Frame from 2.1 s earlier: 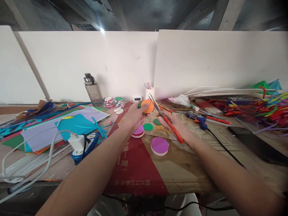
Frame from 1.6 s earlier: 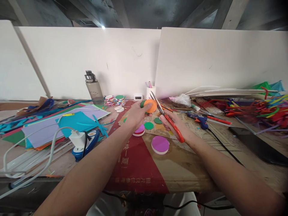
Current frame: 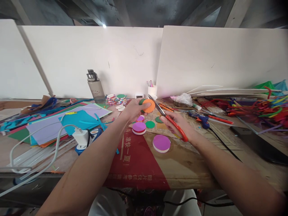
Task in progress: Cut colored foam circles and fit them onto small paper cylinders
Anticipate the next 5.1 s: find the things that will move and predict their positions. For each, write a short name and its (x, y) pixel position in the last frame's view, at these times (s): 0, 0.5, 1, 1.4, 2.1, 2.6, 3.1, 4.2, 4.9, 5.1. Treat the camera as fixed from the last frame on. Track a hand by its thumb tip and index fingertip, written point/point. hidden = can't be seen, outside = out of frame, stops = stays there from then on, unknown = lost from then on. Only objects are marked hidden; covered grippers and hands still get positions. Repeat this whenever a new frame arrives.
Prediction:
red and yellow handled scissors: (167, 118) (168, 116) (166, 118) (166, 119) (174, 110) (178, 106) stops
orange foam circle: (149, 106) (152, 105) (151, 107) (152, 107) (160, 111) (160, 110) (162, 112) (159, 110) (161, 112) (162, 111)
left hand: (155, 105)/(151, 105) (156, 102)/(152, 102) (155, 104)/(151, 104) (155, 104)/(151, 104) (162, 112)/(161, 108) (162, 110)/(162, 107) (166, 112)/(163, 113) (165, 112)/(162, 111) (164, 114)/(163, 112) (166, 113)/(164, 111)
right hand: (159, 120)/(163, 123) (159, 117)/(160, 117) (157, 117)/(162, 120) (157, 118)/(161, 121) (162, 113)/(167, 107) (166, 109)/(171, 104) (165, 111)/(169, 105) (172, 104)/(171, 106) (164, 113)/(170, 109) (165, 112)/(170, 108)

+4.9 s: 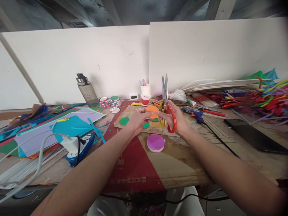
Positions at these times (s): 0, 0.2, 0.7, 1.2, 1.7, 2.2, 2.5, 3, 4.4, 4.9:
red and yellow handled scissors: (167, 106) (169, 106) (168, 106) (162, 111) (157, 116) (157, 117) (157, 116) (157, 116) (157, 119) (157, 119)
orange foam circle: (153, 112) (153, 111) (153, 111) (143, 105) (142, 104) (143, 105) (143, 104) (142, 105) (140, 110) (140, 112)
left hand: (156, 113)/(155, 111) (158, 112)/(156, 110) (156, 109)/(156, 110) (146, 102)/(145, 102) (144, 101)/(143, 101) (145, 102)/(144, 102) (145, 101)/(144, 102) (146, 102)/(144, 103) (145, 110)/(144, 110) (145, 112)/(143, 114)
right hand: (154, 113)/(162, 108) (156, 111)/(162, 107) (155, 111)/(161, 105) (153, 112)/(155, 109) (149, 117)/(153, 119) (149, 117)/(155, 120) (150, 117)/(156, 120) (150, 117)/(156, 119) (151, 121)/(156, 123) (151, 123)/(156, 124)

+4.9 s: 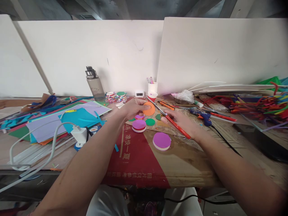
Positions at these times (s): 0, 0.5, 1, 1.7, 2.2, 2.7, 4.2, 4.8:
red and yellow handled scissors: (167, 116) (170, 113) (178, 114) (179, 118) (192, 122) stops
orange foam circle: (148, 109) (148, 109) (147, 108) (150, 111) (144, 105) (145, 108) (150, 117) (153, 108)
dark green foam circle with lilac back: hidden hidden hidden hidden (150, 105) (152, 109) (154, 123) (154, 123)
bright green foam circle with lilac back: (150, 122) (150, 122) (150, 122) (150, 122) (150, 121) (159, 115) (166, 110) (158, 109)
left hand: (154, 108)/(151, 110) (153, 109)/(151, 110) (153, 108)/(150, 108) (153, 110)/(151, 109) (148, 103)/(146, 103) (149, 106)/(147, 106) (151, 114)/(150, 116) (160, 105)/(161, 106)
right hand: (159, 120)/(163, 122) (163, 114)/(167, 117) (177, 117)/(180, 118) (171, 114)/(170, 115) (149, 125)/(150, 123) (160, 111)/(158, 117) (169, 107)/(166, 110) (159, 109)/(160, 110)

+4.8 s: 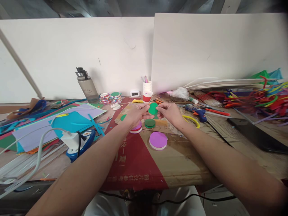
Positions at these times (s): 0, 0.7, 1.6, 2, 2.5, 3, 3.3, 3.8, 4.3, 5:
orange foam circle: (148, 108) (148, 108) (141, 103) (140, 102) (142, 103) (140, 103) (139, 103) (161, 112) (108, 85) (123, 93)
bright green foam circle with lilac back: (153, 109) (153, 108) (149, 123) stops
dark green foam circle: (156, 116) (156, 116) (156, 115) (159, 109) (156, 103) (156, 103) (158, 106) hidden hidden (129, 146)
left hand: (155, 105)/(155, 106) (150, 104)/(151, 106) (139, 102)/(140, 101) (139, 101)/(139, 100) (142, 101)/(142, 101) (140, 101)/(141, 101) (138, 102)/(140, 101) (159, 110)/(161, 109) (108, 85)/(109, 85) (123, 92)/(123, 92)
right hand: (155, 108)/(155, 109) (156, 108)/(157, 108) (158, 116)/(156, 112) (162, 108)/(159, 111) (159, 107)/(156, 104) (157, 109)/(157, 100) (159, 107)/(158, 108) (161, 112)/(158, 112) (147, 117)/(146, 117) (145, 121)/(143, 124)

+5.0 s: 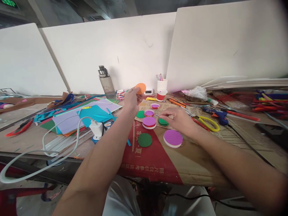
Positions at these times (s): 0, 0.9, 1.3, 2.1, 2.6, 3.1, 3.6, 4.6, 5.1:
orange foam circle: (140, 89) (158, 101) (158, 104) hidden hidden hidden (163, 99) stops
bright green foam circle with lilac back: (163, 121) (164, 120) (170, 105) (169, 100) (169, 101) (166, 101) (170, 100) (178, 94) (176, 97)
left hand: (140, 88)/(140, 88) (158, 100)/(157, 100) (158, 104)/(156, 103) (167, 97)/(167, 102) (168, 96)/(168, 101) (168, 103)/(166, 101) (168, 100)/(167, 104) (163, 99)/(160, 98) (161, 97)/(161, 100)
right hand: (160, 117)/(158, 120) (164, 116)/(163, 115) (171, 103)/(167, 106) (168, 106)/(167, 95) (167, 108)/(166, 95) (168, 107)/(169, 93) (172, 103)/(171, 99) (179, 97)/(181, 98) (178, 98)/(179, 100)

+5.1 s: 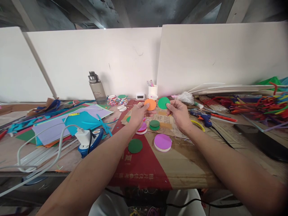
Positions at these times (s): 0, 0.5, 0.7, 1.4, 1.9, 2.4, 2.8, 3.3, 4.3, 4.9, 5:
orange foam circle: (150, 104) (147, 104) (147, 104) (148, 105) (148, 105) (151, 107) (156, 120) (155, 125) stops
dark green foam circle with lilac back: (154, 124) (154, 124) (154, 124) (161, 114) (163, 118) (164, 118) (168, 107) (161, 109) stops
bright green foam circle with lilac back: (164, 103) (162, 119) (163, 121) (163, 121) (163, 121) (162, 119) (168, 108) (163, 113) (159, 108) stops
left hand: (151, 103)/(151, 105) (147, 101)/(147, 104) (147, 101)/(148, 104) (148, 103)/(148, 105) (149, 103)/(149, 105) (150, 107)/(151, 107) (154, 119)/(157, 116) (161, 113)/(161, 107) (158, 104)/(154, 107) (156, 108)/(159, 108) (156, 110)/(158, 107)
right hand: (166, 104)/(167, 106) (162, 117)/(162, 113) (155, 126)/(154, 122) (165, 112)/(162, 115) (167, 123)/(165, 122) (163, 123)/(160, 118) (167, 106)/(166, 106) (164, 107)/(162, 111) (157, 111)/(154, 105) (153, 117)/(153, 103) (152, 117)/(153, 103)

